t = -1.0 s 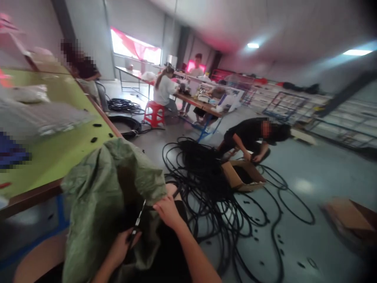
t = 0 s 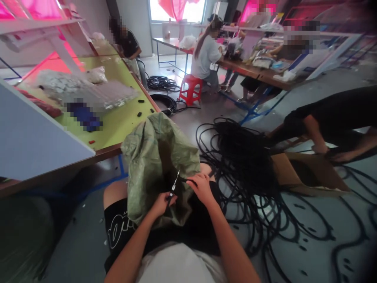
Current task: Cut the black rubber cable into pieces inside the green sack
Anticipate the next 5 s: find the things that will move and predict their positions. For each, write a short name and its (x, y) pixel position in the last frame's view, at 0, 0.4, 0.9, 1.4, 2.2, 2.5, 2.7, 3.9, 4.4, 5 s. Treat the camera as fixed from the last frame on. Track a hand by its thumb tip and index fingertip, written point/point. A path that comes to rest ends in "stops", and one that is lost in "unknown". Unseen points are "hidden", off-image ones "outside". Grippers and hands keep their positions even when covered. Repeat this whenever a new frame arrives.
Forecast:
black rubber cable: (186, 180) (186, 180) (185, 181) (185, 179) (189, 173) (185, 179) (186, 180) (193, 192) (191, 185) (182, 185)
left hand: (178, 197)/(176, 200) (178, 198)/(178, 197) (176, 196)/(175, 200) (177, 198)/(176, 197) (175, 195)/(174, 194) (179, 199)/(178, 195) (176, 196)/(176, 193) (183, 205)/(183, 197) (184, 199)/(181, 198) unknown
right hand: (188, 181)/(187, 180) (188, 181)/(188, 179) (189, 179)/(186, 180) (188, 181)/(187, 179) (192, 176)/(190, 174) (187, 180)/(184, 177) (187, 181)/(185, 178) (193, 191)/(195, 194) (188, 185)/(190, 183) (182, 183)/(183, 185)

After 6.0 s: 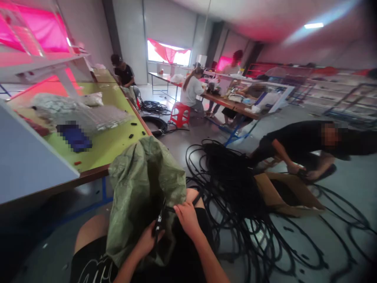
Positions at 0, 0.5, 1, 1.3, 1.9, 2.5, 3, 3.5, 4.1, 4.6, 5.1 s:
left hand: (165, 230)/(164, 225) (164, 230)/(164, 228) (163, 232)/(163, 232) (162, 232)/(162, 230) (162, 229)/(161, 231) (163, 233)/(162, 235) (163, 232)/(161, 229) (164, 232)/(162, 229) (164, 230)/(163, 228) (163, 233)/(161, 233) (164, 236)/(162, 236)
right hand: (176, 206)/(176, 213) (175, 209)/(173, 209) (175, 210)/(174, 210) (174, 211)/(174, 209) (175, 213)/(174, 207) (174, 213)/(173, 210) (174, 212)/(173, 210) (171, 214)/(173, 211) (176, 208)/(174, 212) (176, 210)/(176, 205) (172, 216)/(173, 211)

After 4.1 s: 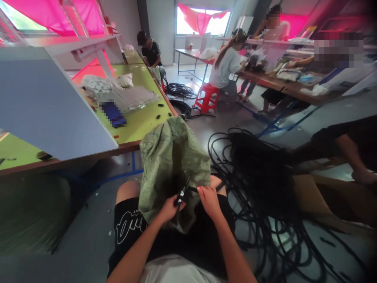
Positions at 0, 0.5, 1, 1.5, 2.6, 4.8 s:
left hand: (185, 204)/(184, 202) (184, 205)/(182, 205) (185, 208)/(183, 207) (185, 208)/(182, 206) (185, 206)/(183, 210) (187, 218)/(185, 208)
right hand: (198, 188)/(196, 191) (198, 189)/(198, 185) (194, 194)/(194, 190) (195, 193)/(194, 188) (194, 190)/(193, 189) (192, 198)/(193, 192)

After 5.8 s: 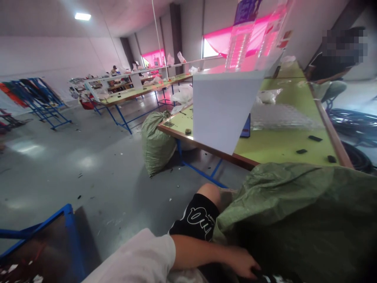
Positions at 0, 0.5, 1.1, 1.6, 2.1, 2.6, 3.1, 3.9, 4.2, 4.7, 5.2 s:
black-handled scissors: (270, 278) (272, 272) (274, 270) (280, 276) outside (276, 281) (277, 273) (277, 267) (277, 265) (283, 282) (279, 278)
left hand: outside/(256, 281) outside/(256, 278) outside outside outside outside outside unknown

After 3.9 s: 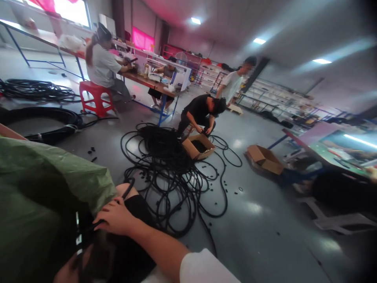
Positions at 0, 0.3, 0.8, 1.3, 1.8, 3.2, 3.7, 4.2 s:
black-handled scissors: (79, 243) (78, 242) (89, 241) (87, 243) (84, 246) (83, 244) (85, 241) (87, 239)
black rubber cable: (99, 224) (99, 214) (101, 216) (99, 217) (97, 222) (98, 220) (102, 219) (102, 217)
right hand: (92, 231)/(96, 221) (94, 222)/(96, 214) (95, 221)/(95, 216) (97, 221)/(94, 218) (95, 225)/(95, 223) (94, 227)/(98, 219) (96, 224)/(99, 215) (93, 226)/(95, 220)

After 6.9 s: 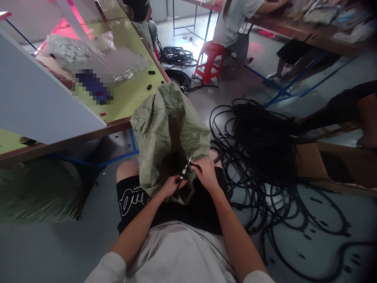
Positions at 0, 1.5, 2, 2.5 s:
black-handled scissors: (184, 172) (176, 169) hidden hidden
black rubber cable: (196, 165) (190, 167) (191, 192) (214, 228)
left hand: (186, 182)/(184, 184) (188, 176)/(190, 171) unknown
right hand: (193, 166)/(192, 165) (189, 169)/(188, 160) (243, 168)/(238, 165) (227, 165)/(225, 167)

